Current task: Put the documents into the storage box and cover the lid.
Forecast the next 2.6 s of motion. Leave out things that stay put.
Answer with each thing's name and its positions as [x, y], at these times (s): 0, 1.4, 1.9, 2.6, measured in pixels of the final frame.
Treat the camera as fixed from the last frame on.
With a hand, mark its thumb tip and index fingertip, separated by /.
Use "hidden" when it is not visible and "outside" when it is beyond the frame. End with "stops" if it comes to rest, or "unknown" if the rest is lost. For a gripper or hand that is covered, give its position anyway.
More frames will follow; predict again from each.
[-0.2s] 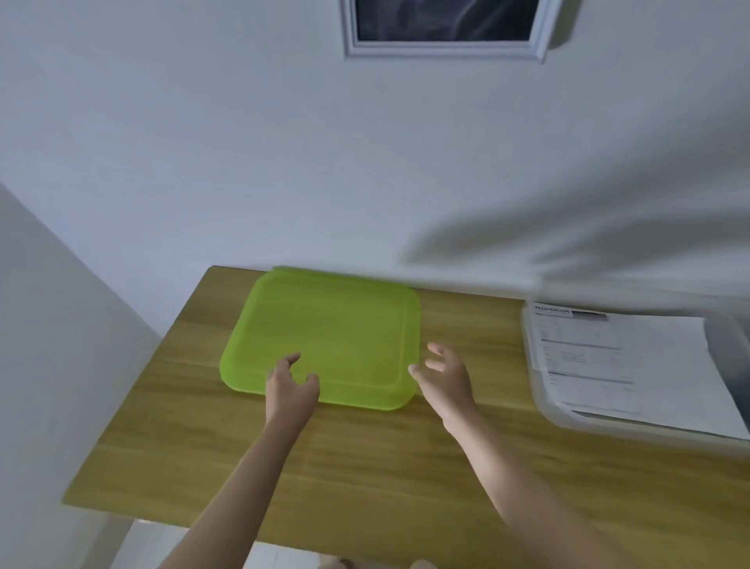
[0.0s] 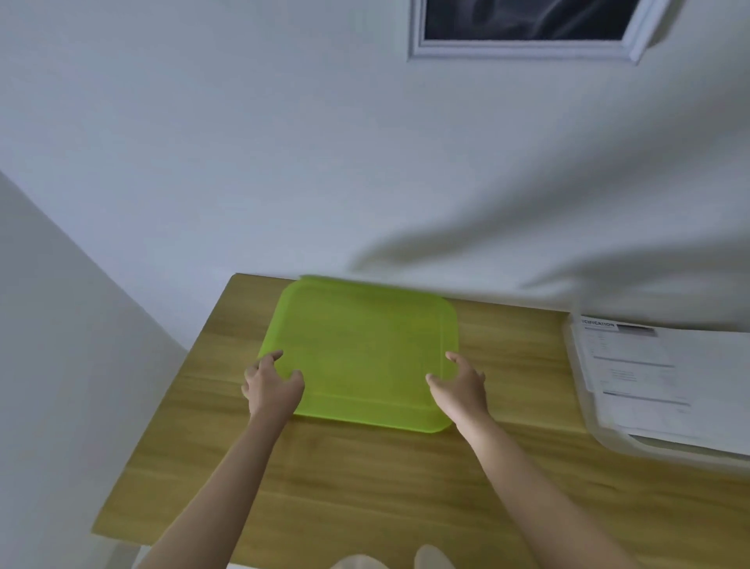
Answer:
green translucent plastic lid: [361, 353] [677, 383] [722, 383] [718, 385]
left hand: [295, 374]/[281, 353] [580, 386]/[567, 344] [644, 384]/[623, 345] [630, 384]/[617, 346]
right hand: [430, 373]/[446, 352] outside outside outside

